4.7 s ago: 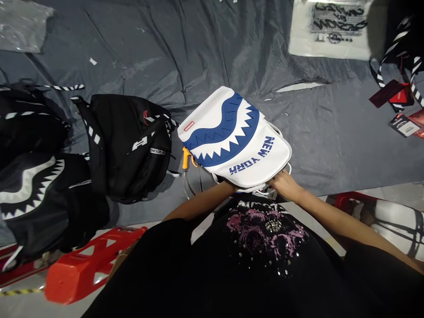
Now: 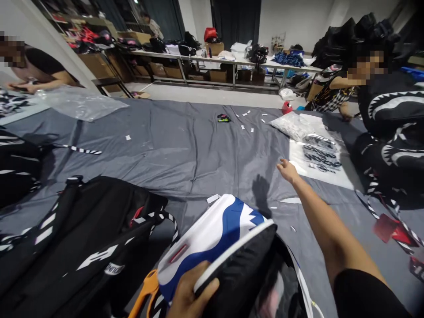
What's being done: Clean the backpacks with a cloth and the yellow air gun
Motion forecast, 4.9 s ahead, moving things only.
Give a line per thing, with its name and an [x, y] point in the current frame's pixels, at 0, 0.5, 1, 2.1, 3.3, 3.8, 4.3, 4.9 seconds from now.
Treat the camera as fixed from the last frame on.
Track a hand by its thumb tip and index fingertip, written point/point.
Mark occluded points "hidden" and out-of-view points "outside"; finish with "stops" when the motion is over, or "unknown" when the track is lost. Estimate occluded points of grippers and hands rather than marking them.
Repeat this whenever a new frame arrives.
white and blue NEW YORK shark backpack: [232, 261] [226, 252] [222, 247] [217, 206] [223, 223] [229, 224] [233, 315] outside
right hand: [279, 166]/[280, 161] [270, 174]/[277, 167] [289, 130]/[294, 117] [310, 143]/[304, 144] unknown

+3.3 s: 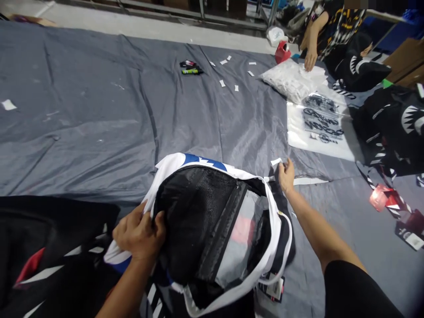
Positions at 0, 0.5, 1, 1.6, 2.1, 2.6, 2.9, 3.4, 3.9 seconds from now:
white and blue NEW YORK shark backpack: [209, 228] [216, 232] hidden outside outside outside outside outside outside

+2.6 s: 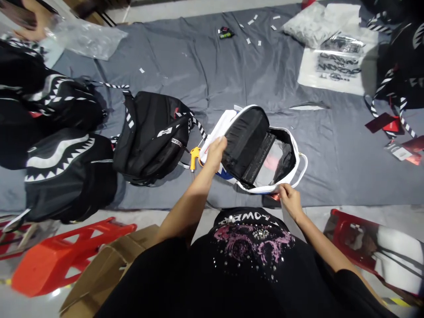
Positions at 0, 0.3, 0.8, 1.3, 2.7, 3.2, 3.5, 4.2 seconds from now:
white and blue NEW YORK shark backpack: [253, 150] [254, 151] [251, 150] [235, 148] [230, 143] [232, 140] [232, 139] [232, 135]
right hand: [280, 187]/[277, 188] [301, 189]/[299, 188] [270, 191]/[268, 189] [227, 173]/[226, 167] [211, 161]/[215, 159] [210, 143]/[210, 143] [211, 148]/[207, 146] [214, 159]/[208, 149]

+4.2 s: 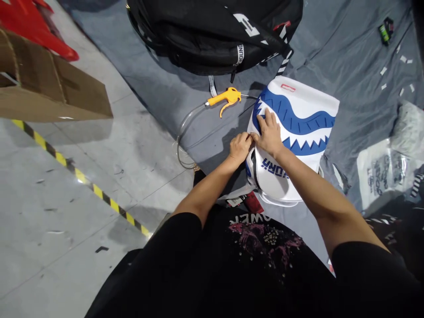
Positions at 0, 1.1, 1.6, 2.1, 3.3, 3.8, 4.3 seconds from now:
white and blue NEW YORK shark backpack: [291, 137] [292, 153] [295, 154] [289, 152] outside outside [387, 176]
left hand: [251, 139]/[251, 139] [252, 191]/[250, 189] [250, 178]/[245, 182] [248, 167]/[242, 170] outside unknown
right hand: [251, 131]/[256, 116] [258, 193]/[252, 200] [253, 189]/[247, 187] [304, 200]/[300, 198] [369, 224]/[380, 213] [406, 229]/outside [340, 219]/[356, 194]

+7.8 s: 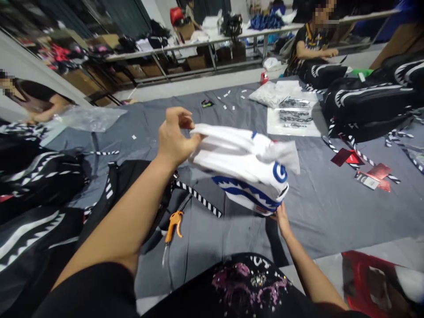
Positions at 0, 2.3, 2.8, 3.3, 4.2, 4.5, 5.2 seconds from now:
white and blue NEW YORK shark backpack: [242, 170] [260, 99] stops
black backpack with striped straps: [132, 203] [132, 203] [132, 203] [132, 203] [150, 203] [155, 206] [178, 213]
yellow air gun: [174, 224] [174, 224] [174, 224] [174, 224] [188, 222] [229, 206] [235, 194]
left hand: [206, 132]/[195, 109] [257, 135]/[258, 134] unknown
right hand: [277, 204]/[279, 198] [270, 136]/[271, 134] unknown

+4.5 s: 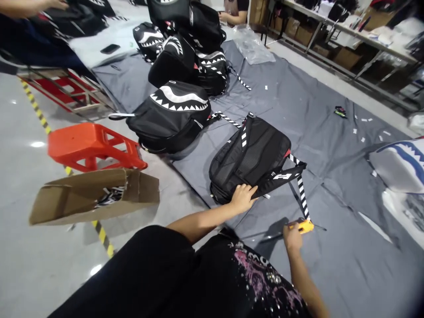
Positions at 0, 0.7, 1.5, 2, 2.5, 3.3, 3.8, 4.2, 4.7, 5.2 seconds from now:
black backpack with striped straps: [250, 161] [271, 189] [277, 186] [276, 186] [275, 186] [273, 188] [271, 183] [273, 183] [275, 182] [276, 181]
yellow air gun: [304, 227] [380, 263] [322, 247] [303, 201] [296, 188] [304, 193] [345, 224] [327, 194] [337, 236] [290, 247]
left hand: [259, 200]/[258, 188] [306, 243]/[299, 216] [266, 211]/[258, 192] [258, 201]/[255, 186] [256, 199]/[259, 186] [250, 189]/[250, 189] [278, 224]/[280, 208] unknown
right hand: [288, 225]/[291, 225] [401, 317]/[388, 286] [333, 267]/[313, 258] [303, 207]/[304, 207] [288, 197]/[292, 200] [307, 191]/[313, 191] [344, 235]/[348, 235] [331, 212]/[333, 208] [343, 251]/[345, 245] [290, 260]/[292, 256]

